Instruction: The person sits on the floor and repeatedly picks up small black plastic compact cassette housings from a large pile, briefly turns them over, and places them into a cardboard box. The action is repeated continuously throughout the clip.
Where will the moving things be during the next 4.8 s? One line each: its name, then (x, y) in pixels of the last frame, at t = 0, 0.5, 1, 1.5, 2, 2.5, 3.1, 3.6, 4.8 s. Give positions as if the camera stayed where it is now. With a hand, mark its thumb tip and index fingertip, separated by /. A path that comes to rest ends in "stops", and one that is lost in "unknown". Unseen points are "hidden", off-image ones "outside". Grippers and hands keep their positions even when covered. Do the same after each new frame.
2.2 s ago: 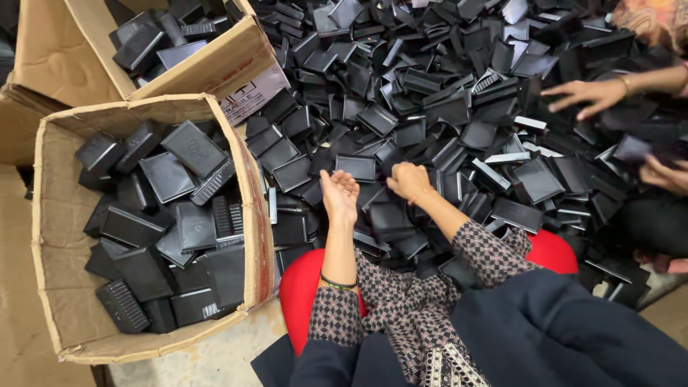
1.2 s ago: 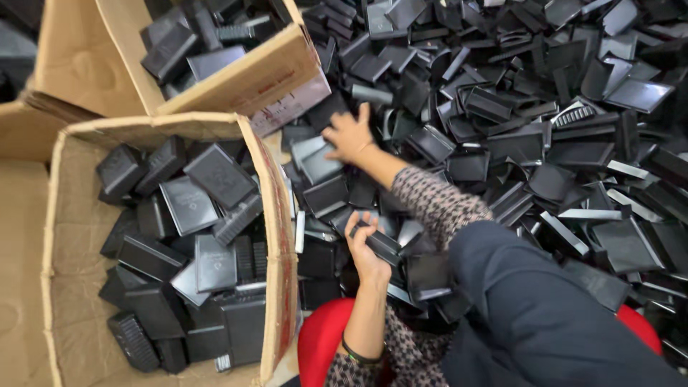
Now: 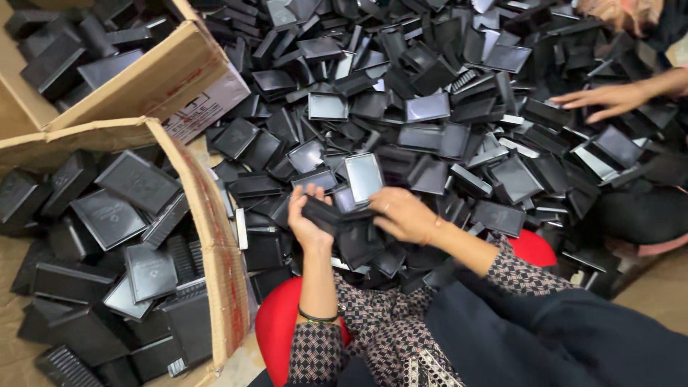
black plastic case half: (321, 215) (310, 211) (315, 216) (343, 218) (339, 204) (338, 211) (130, 269) hidden hidden
black ribbed plastic case half: (464, 81) (464, 81) (456, 85) (421, 142) (348, 195) (344, 206) (134, 274) hidden hidden
black plastic case half: hidden hidden hidden hidden hidden hidden hidden (369, 192) (344, 221)
left hand: (300, 200)/(297, 186) (287, 199)/(285, 183) (294, 202)/(291, 187) (327, 188)/(350, 181) (315, 181)/(327, 165) (304, 183)/(326, 187) (84, 267)/(29, 308) (350, 164)/(370, 172) (336, 206)/(333, 186)
right hand: (378, 221)/(373, 207) (420, 112)/(429, 91) (461, 83)/(461, 63) (433, 155)/(439, 143) (353, 217)/(354, 189) (352, 238)/(351, 206) (416, 156)/(428, 141) (392, 215)/(393, 205) (422, 55)/(411, 29)

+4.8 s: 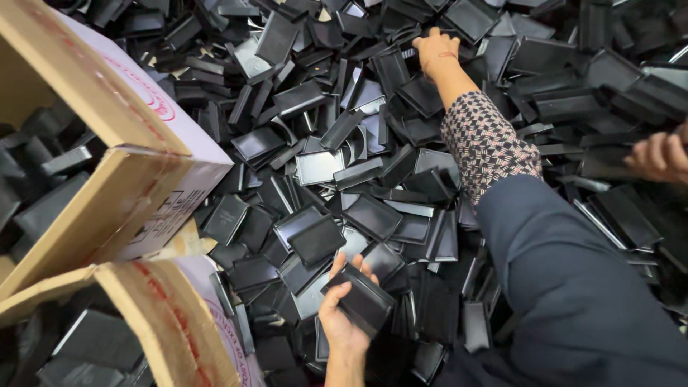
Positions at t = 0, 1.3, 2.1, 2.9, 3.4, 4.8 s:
black plastic case half: (359, 300) (361, 308) (357, 277) (418, 306) (366, 342) (395, 337)
black ribbed plastic case half: (406, 53) (426, 58) (532, 130) (435, 291) (359, 283) (394, 331)
left hand: (346, 287)/(341, 254) (346, 292)/(343, 264) (345, 263)/(337, 236) (412, 279)/(410, 270) (329, 309)/(350, 293) (346, 295)/(374, 297)
right hand: (428, 68)/(410, 39) (430, 71)/(421, 45) (560, 140)/(560, 111) (464, 345)/(466, 328) (448, 151)/(470, 97) (432, 382)/(435, 349)

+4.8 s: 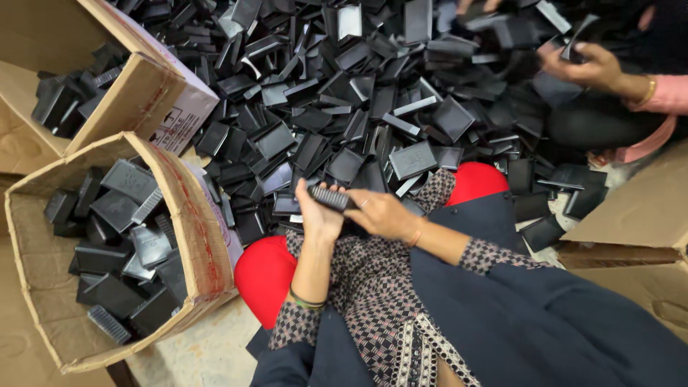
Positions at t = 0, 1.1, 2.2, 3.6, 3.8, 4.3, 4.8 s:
black plastic case half: (330, 199) (344, 204) (332, 212) (327, 204) (324, 209) (67, 253) hidden
black ribbed plastic case half: (330, 197) (344, 204) (332, 212) (327, 204) (324, 209) (67, 253) hidden
left hand: (299, 181)/(321, 184) (329, 195)/(343, 168) (287, 195)/(313, 183) (321, 189)/(309, 173) (320, 195)/(307, 176) (98, 242)/(38, 239) (311, 151)/(294, 140)
right hand: (348, 214)/(347, 189) (360, 195)/(357, 202) (344, 225)/(340, 197) (347, 218)/(342, 187) (342, 219)/(336, 204) (388, 143)/(387, 130) (384, 30)/(386, 28)

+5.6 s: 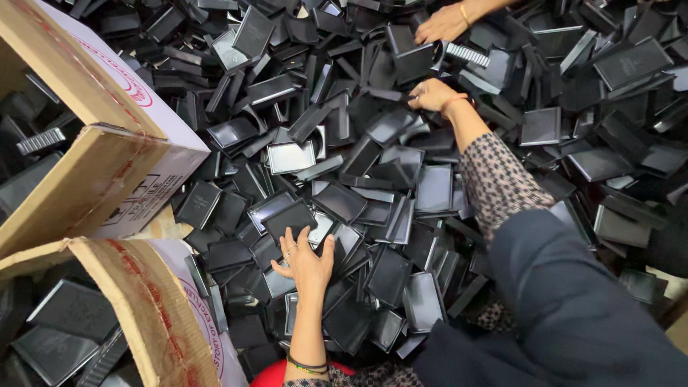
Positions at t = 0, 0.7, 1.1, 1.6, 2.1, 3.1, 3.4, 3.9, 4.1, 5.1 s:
black ribbed plastic case half: (393, 97) (392, 222) (293, 245) (374, 241) (390, 282) hidden hidden hidden hidden hidden
black plastic case half: hidden (436, 190) (420, 176) (383, 236) (395, 280) hidden hidden hidden hidden hidden
black plastic case half: hidden hidden hidden hidden hidden (497, 214) (446, 278) (331, 338) (380, 342) (372, 324)
black ribbed plastic case half: hidden hidden hidden hidden (559, 190) (559, 190) (559, 190) (560, 190) (512, 231) (378, 325)
left hand: (332, 239)/(307, 229) (343, 230)/(335, 221) (286, 230)/(273, 219) (368, 235)/(367, 235) (335, 254)/(370, 229) outside (365, 296)/(372, 289) (314, 308)/(308, 302) (363, 298)/(377, 292) (313, 287)/(353, 274)
right hand: (402, 105)/(404, 94) (407, 250)/(407, 230) (418, 196)/(417, 177) (392, 264)/(398, 229) (397, 319)/(396, 274) (511, 204)/(515, 203) (473, 279)/(476, 274) (542, 207)/(550, 199) (507, 254)/(501, 241) (400, 380)/(399, 325)

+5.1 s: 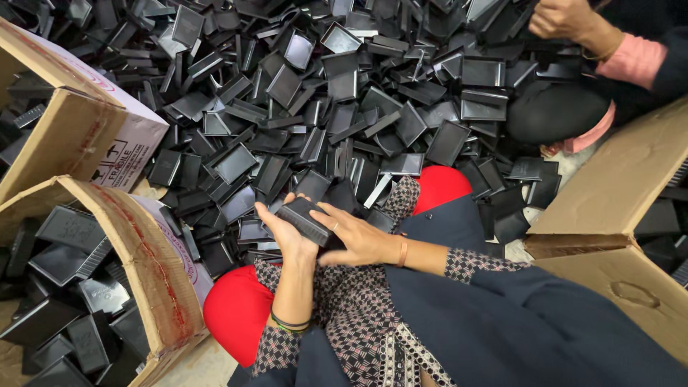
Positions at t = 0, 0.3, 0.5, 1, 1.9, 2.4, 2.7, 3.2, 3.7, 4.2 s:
black plastic case half: (304, 221) (304, 242) (130, 287) hidden hidden hidden hidden hidden hidden hidden
black ribbed plastic case half: (306, 218) (303, 232) (131, 281) hidden hidden hidden hidden hidden hidden (79, 292)
black plastic case half: hidden hidden hidden (479, 171) (351, 222) (388, 213) (384, 224) (383, 217) (376, 229) hidden
black ribbed plastic case half: hidden hidden hidden hidden (471, 210) (405, 203) (406, 219) (410, 212) (385, 223) hidden
left hand: (257, 204)/(291, 194) (282, 222)/(272, 230) (162, 267)/(145, 281) (201, 226)/(190, 229) (348, 201)/(343, 192) (394, 201)/(391, 202) (365, 185)/(387, 190) (414, 202)/(398, 177) (383, 212)/(373, 199) (278, 195)/(275, 196)
right hand: (326, 252)/(317, 210) (325, 250)/(319, 229) (338, 228)/(333, 207) (479, 181)/(486, 176) (464, 216)/(473, 216) (408, 222)/(425, 187) (410, 236)/(415, 204) (412, 233)/(417, 202) (404, 235)/(397, 218) (387, 179)/(389, 164)

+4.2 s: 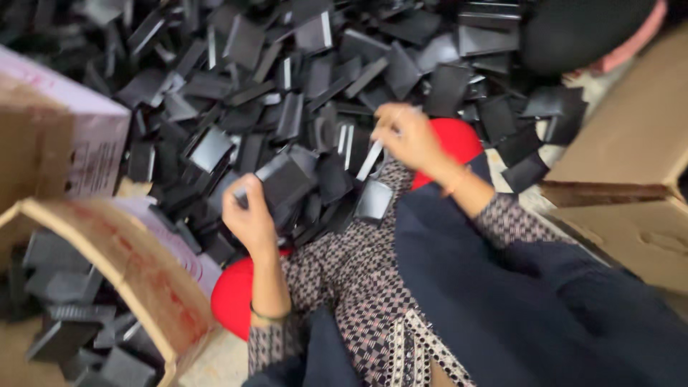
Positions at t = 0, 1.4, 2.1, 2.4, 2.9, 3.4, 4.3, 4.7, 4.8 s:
black plastic case half: hidden (220, 300) (263, 306) (260, 297) (251, 188) (214, 197) stops
left hand: (260, 179)/(258, 179) (194, 297)/(184, 289) (231, 308)/(244, 287) (227, 294)/(238, 273) (215, 180)/(211, 178) (175, 205)/(180, 200) (172, 196)/(178, 190) stops
right hand: (379, 138)/(379, 120) (327, 111)/(319, 88) (280, 196)/(265, 184) (297, 121)/(289, 114) (358, 143)/(353, 139) (294, 198)/(273, 184) (320, 218)/(299, 215) (289, 111)/(269, 93) (279, 81)/(262, 56)

